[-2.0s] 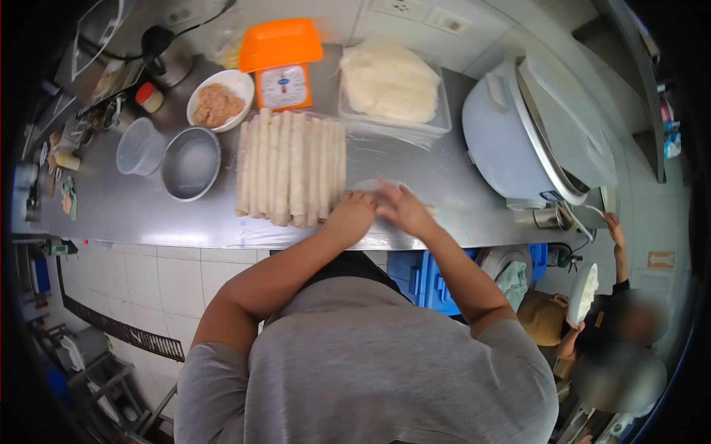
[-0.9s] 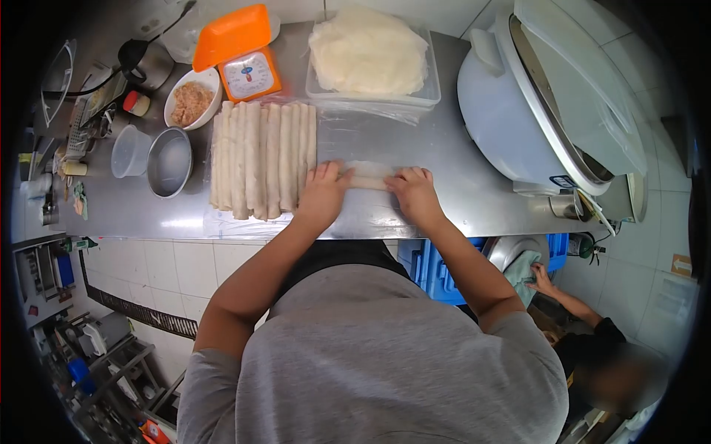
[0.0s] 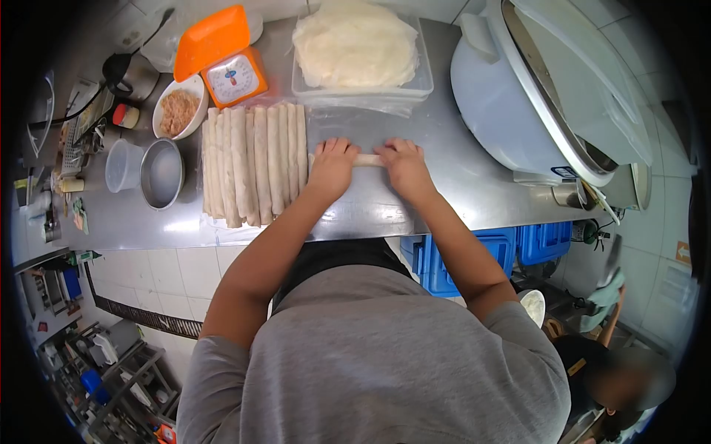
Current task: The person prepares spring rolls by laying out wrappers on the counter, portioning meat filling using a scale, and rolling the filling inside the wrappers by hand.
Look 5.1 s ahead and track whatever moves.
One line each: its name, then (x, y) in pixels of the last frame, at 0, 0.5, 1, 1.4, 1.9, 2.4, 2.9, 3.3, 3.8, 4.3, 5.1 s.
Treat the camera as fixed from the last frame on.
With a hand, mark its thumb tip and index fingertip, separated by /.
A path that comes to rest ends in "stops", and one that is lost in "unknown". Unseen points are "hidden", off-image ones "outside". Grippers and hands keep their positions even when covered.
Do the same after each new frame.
spring roll: (366, 160) (388, 118) (353, 149) (338, 168) (319, 181) (287, 209) (197, 178) (208, 163) (202, 159) (200, 170) (200, 170)
round spring roll wrapper: hidden hidden hidden hidden hidden hidden hidden hidden (268, 38) (314, 34) (372, 167)
left hand: (352, 164)/(360, 147) (399, 123)/(391, 117) (379, 152)/(376, 142) (362, 179)/(353, 179) (345, 195)/(338, 196) (333, 203)/(322, 212) (150, 167)/(179, 146) (201, 176)/(188, 157) (212, 164)/(192, 152) (187, 175)/(177, 155) (345, 193)/(351, 183)
right hand: (389, 160)/(381, 148) (455, 143)/(458, 127) (351, 203)/(357, 146) (359, 192)/(325, 154) (348, 239)/(322, 175) (295, 263)/(272, 197) (173, 174)/(182, 146) (200, 167)/(208, 144) (314, 72)/(317, 52) (366, 4)/(370, 2) (418, 161)/(415, 144)

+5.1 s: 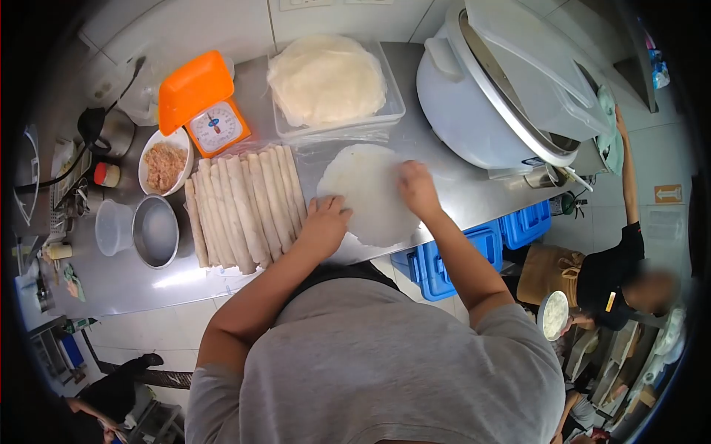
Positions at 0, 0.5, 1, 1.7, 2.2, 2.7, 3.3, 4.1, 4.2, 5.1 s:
round spring roll wrapper: (370, 194) (355, 193) (365, 191) stops
portion of minced meat filling: hidden hidden hidden (155, 174) (181, 100) (173, 103) (179, 100) (185, 96) (185, 96) (296, 152)
left hand: (345, 222)/(349, 212) (333, 230)/(328, 208) (188, 300)/(182, 288) (161, 294)/(158, 281) (157, 287)/(155, 275) (161, 286)/(159, 273) (166, 287)/(164, 273) (166, 290)/(164, 277) (164, 288)/(161, 274) (225, 285)/(222, 264)
right hand: (404, 180)/(399, 165) (337, 157)/(325, 141) (158, 185)/(149, 159) (161, 170)/(157, 165) (182, 89)/(187, 87) (173, 74)/(172, 73) (174, 87)/(174, 84) (174, 170)/(175, 167) (148, 167)/(148, 159) (310, 161)/(300, 151)

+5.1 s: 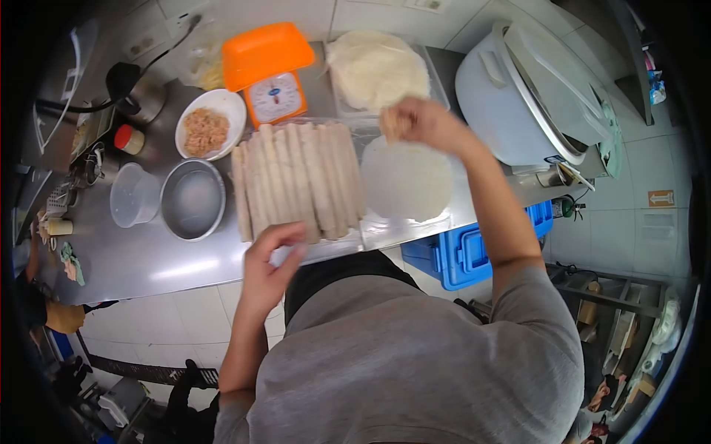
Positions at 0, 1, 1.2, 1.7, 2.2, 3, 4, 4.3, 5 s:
portion of minced meat filling: (390, 123) (418, 182) (422, 190) (426, 191) (439, 194) (441, 192) (435, 195) (414, 201) (414, 201)
left hand: (304, 248)/(304, 225) (427, 202)/(432, 181) (422, 199)/(421, 180) (423, 199)/(428, 182) (435, 199)/(438, 187) (442, 198)/(443, 189) (421, 200)/(416, 172) (305, 251)/(296, 229) (194, 304)/(184, 289)
right hand: (401, 133)/(392, 123) (425, 189)/(425, 156) (429, 194)/(425, 167) (432, 200)/(431, 180) (449, 199)/(450, 181) (446, 202)/(444, 187) (399, 131)/(392, 104) (242, 143)/(216, 138) (225, 155)/(206, 157)

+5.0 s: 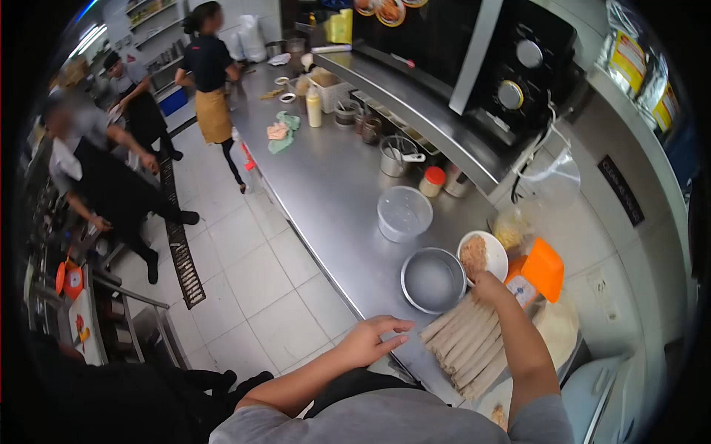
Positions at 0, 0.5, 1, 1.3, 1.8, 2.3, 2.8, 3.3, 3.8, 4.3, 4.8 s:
left hand: (402, 339)/(410, 325) (427, 341)/(437, 329) (443, 369)/(454, 361) (377, 397)/(384, 391) (382, 368)/(393, 362) (404, 336)/(416, 331) (258, 334)/(256, 329) (192, 341)/(190, 339) (180, 278)/(180, 280) (191, 223)/(190, 224) (198, 200)/(193, 202)
right hand: (473, 287)/(462, 271) (550, 359)/(548, 356) (508, 415)/(510, 411) (500, 416)/(505, 410) (497, 411)/(500, 407) (507, 415)/(518, 402) (373, 338)/(374, 331) (235, 245)/(236, 245) (225, 176)/(225, 177) (261, 112)/(261, 112) (266, 115)/(264, 115)

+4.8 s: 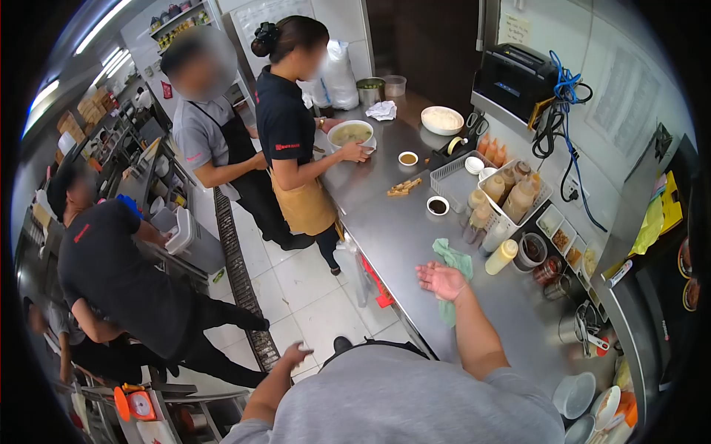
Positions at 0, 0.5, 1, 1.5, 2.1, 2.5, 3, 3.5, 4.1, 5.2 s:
left hand: (314, 352)/(301, 343) (366, 203)/(349, 172) (366, 204)/(347, 174) (366, 306)/(365, 268) (314, 360)/(297, 341) (326, 327)/(319, 319) (402, 272)/(409, 264) (443, 290)/(457, 283) (447, 292)/(464, 284) (504, 394)/(517, 393)
right hand: (438, 268)/(432, 266) (443, 272)/(431, 266) (451, 277)/(430, 268) (453, 278)/(431, 267) (452, 276)/(431, 266) (484, 329)/(473, 326) (470, 384)/(460, 389) (363, 432)/(360, 432) (384, 428)/(381, 427) (420, 441)/(415, 442)

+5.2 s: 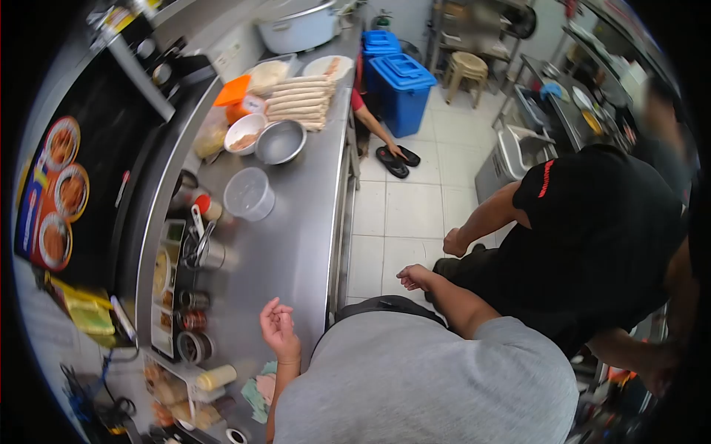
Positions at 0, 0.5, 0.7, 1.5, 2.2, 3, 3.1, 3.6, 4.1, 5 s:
left hand: (284, 313)/(274, 299) (291, 299)/(290, 285) (294, 305)/(293, 291) (445, 285)/(439, 268) (436, 309)/(424, 294) (328, 320)/(318, 305) (314, 325)/(305, 311) (297, 326)/(287, 310) (381, 291)/(375, 274) (640, 279)/(638, 267)
right hand: (396, 275)/(400, 278) (437, 289)/(438, 293) (453, 297)/(454, 300) (505, 287)/(503, 290) (508, 296)/(506, 296) (469, 305)/(469, 307) (462, 311)/(461, 314) (469, 319)/(467, 321) (493, 339)/(491, 340) (562, 372)/(561, 371)

